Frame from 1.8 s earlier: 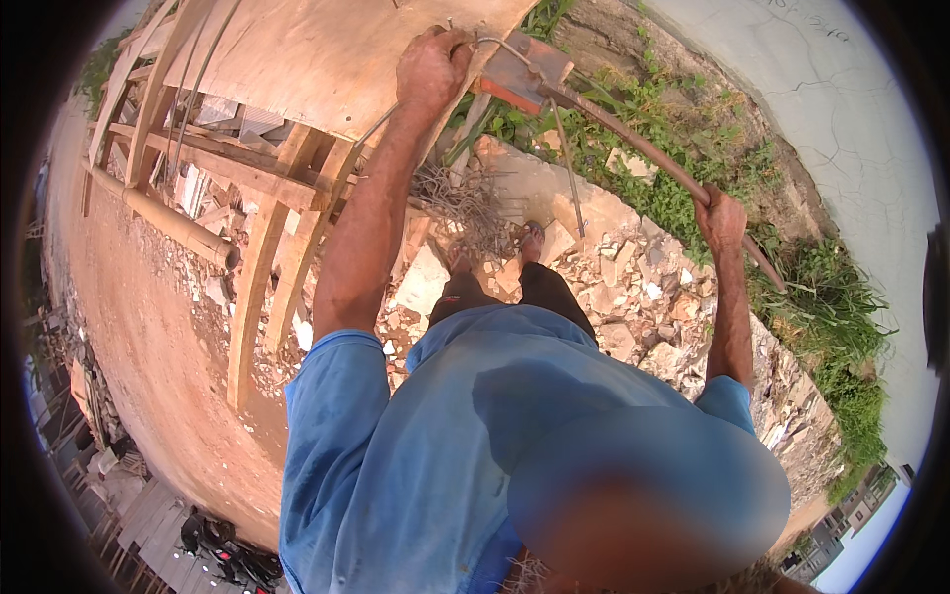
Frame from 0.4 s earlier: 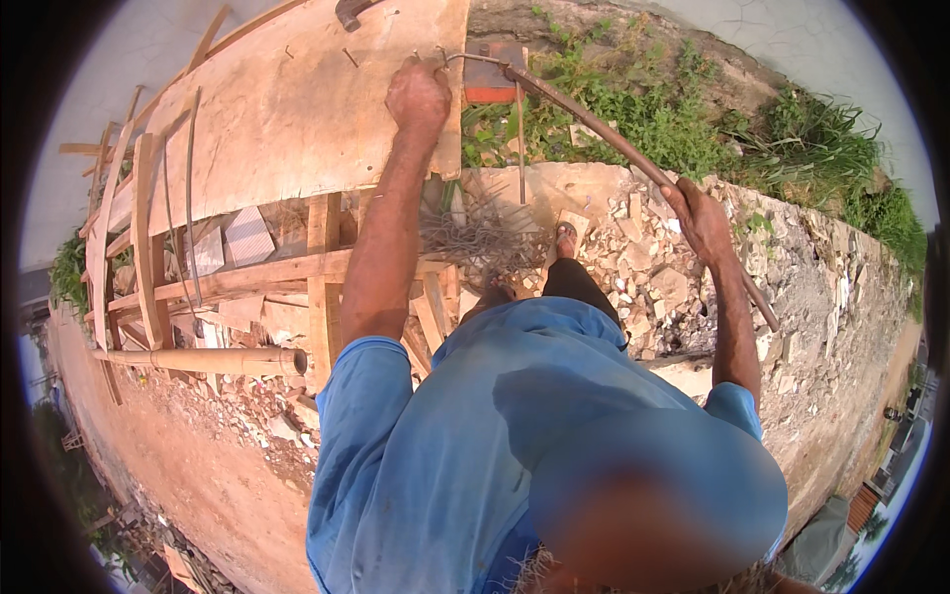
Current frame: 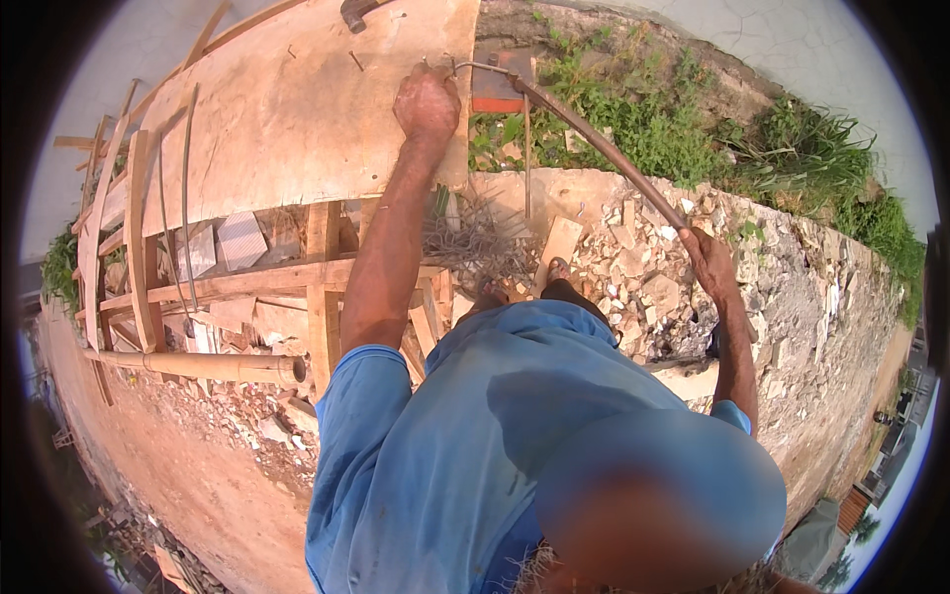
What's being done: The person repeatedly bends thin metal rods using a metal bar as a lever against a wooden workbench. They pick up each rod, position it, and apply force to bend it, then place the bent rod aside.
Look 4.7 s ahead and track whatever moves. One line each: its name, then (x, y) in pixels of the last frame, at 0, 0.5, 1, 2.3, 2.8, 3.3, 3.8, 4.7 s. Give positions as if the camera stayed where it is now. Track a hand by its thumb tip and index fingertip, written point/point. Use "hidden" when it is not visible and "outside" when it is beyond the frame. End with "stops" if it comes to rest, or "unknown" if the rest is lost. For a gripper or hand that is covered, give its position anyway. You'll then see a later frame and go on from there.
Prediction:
long rusty metal bending bar: (647, 190) (637, 216) (619, 216) (593, 205) (564, 125) (538, 61) (570, 48) (524, 25)
thin bent metal rod: (488, 67) (492, 67) (491, 64) (490, 65) (487, 66) (459, 22) (481, 48) (474, 91)
left hand: (447, 81)/(448, 73) (447, 80)/(450, 73) (445, 77)/(447, 70) (451, 82)/(445, 75) (446, 79)/(438, 84) (424, 69)/(427, 69) (483, 62)/(484, 62) (511, 33)/(491, 40)
right hand: (682, 226)/(687, 244) (657, 249)/(665, 282) (645, 262)/(650, 295) (601, 227)/(604, 256) (548, 155)/(551, 172) (516, 92)/(508, 97) (555, 65)/(555, 72) (529, 48)/(537, 51)

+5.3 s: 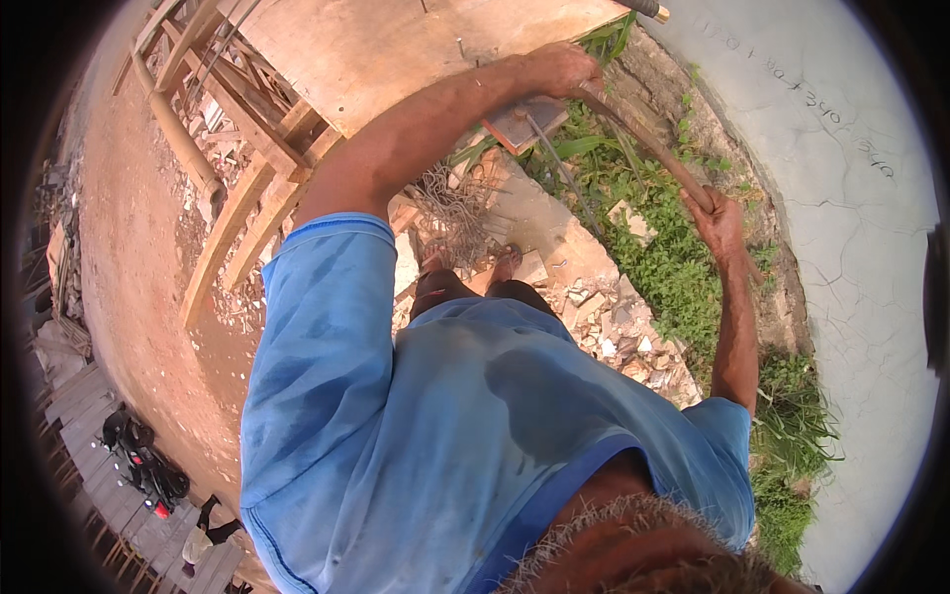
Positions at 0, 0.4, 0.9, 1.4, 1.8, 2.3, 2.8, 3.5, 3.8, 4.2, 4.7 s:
long rusty metal bending bar: (663, 154) (671, 162) (666, 162) (659, 211) (641, 249) (657, 266) (595, 284) (530, 303) (544, 306) (688, 203) (656, 88)
thin bent metal rod: (528, 116) (532, 115) (531, 118) (535, 124) (537, 115) (562, 115) (567, 111) (591, 102) (579, 104) (546, 82) (525, 64)
left hand: (600, 90)/(581, 83) (598, 89)/(576, 85) (602, 91)/(580, 84) (603, 88)/(585, 80) (612, 82)/(603, 76) (622, 86)/(624, 64) (628, 86)/(633, 61) (635, 86)/(636, 72) (638, 86)/(632, 75) (619, 88)/(608, 82) (617, 48)/(612, 51)
right hand: (680, 195)/(690, 199) (690, 178)/(700, 173) (688, 168)/(697, 169) (671, 233)/(675, 231) (645, 274)/(654, 285) (652, 279)/(666, 301) (586, 298)/(594, 323) (516, 310)/(518, 343) (517, 316)/(529, 347) (649, 214)/(664, 225) (634, 100)/(636, 110)

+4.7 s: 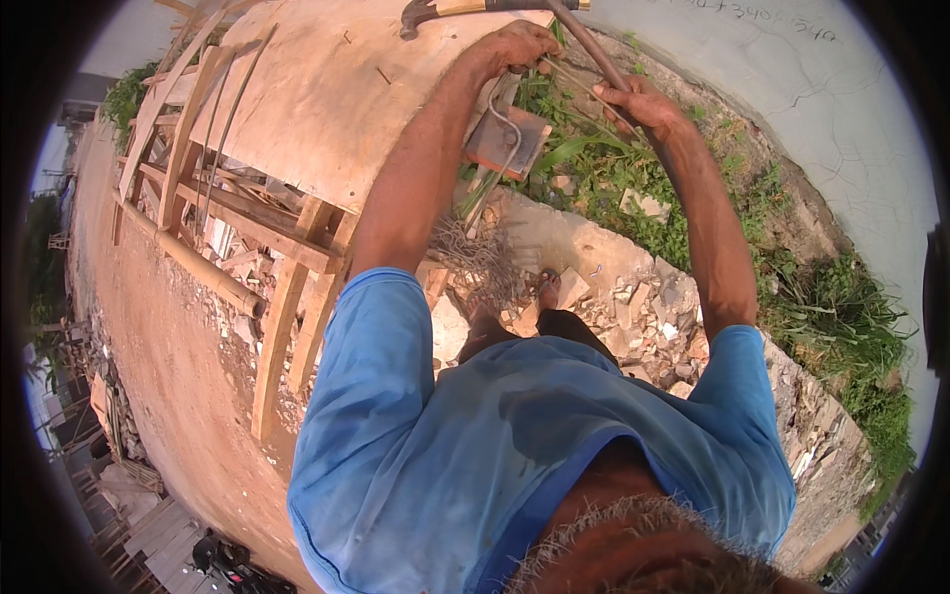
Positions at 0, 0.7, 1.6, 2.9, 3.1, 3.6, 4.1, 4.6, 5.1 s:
long rusty metal bending bar: (610, 71) (654, 72) (561, 128) (643, 111) (650, 113) (663, 205) (649, 254) (653, 240) (637, 277)
thin bent metal rod: (493, 98) (584, 61) (516, 148) (524, 145) (522, 143) (539, 159) (548, 156) (556, 151) (556, 145)
left hand: (562, 51)/(559, 55) (597, 6)/(597, 20) (573, 86)/(564, 85) (582, 90)/(571, 84) (582, 85)/(571, 85) (583, 77)/(578, 74) (592, 71)/(587, 61) (599, 81)/(589, 67) (601, 70)/(597, 58)
right hand: (597, 90)/(603, 98) (660, 128)/(667, 142) (577, 164)/(594, 164) (661, 103)/(673, 99) (665, 107)/(677, 105) (680, 216)/(686, 211) (657, 277)/(663, 275) (665, 265)/(671, 265) (636, 302)/(641, 301)

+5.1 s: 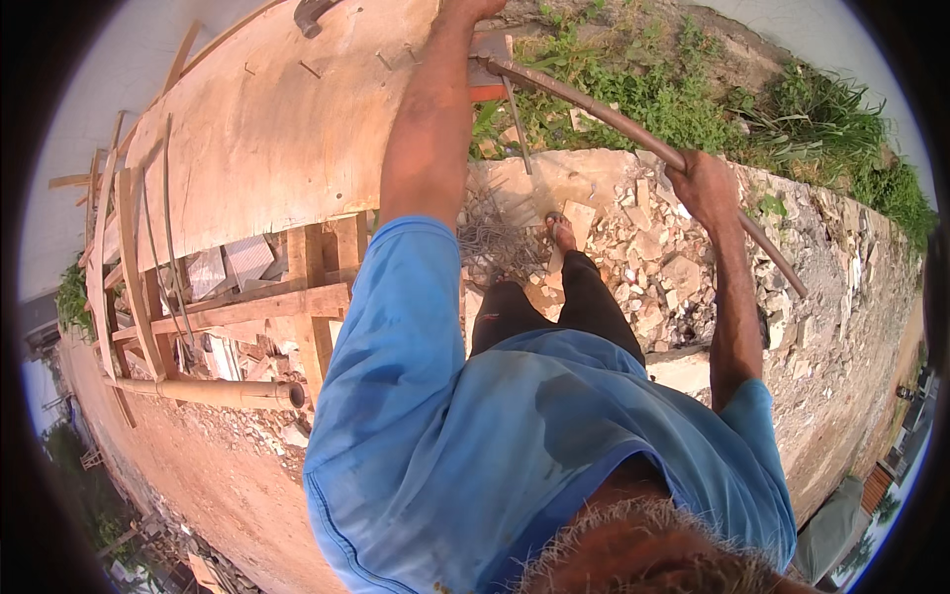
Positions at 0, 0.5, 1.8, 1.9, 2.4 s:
long rusty metal bending bar: (658, 146) (658, 157) (662, 182) (667, 183) (635, 203)
thin bent metal rod: (503, 77) (510, 74) (513, 86) (515, 90) (502, 102)
right hand: (672, 169)/(674, 166) (657, 175)/(678, 178) (658, 192)/(686, 204) (660, 194)/(687, 205) (628, 220)/(653, 231)

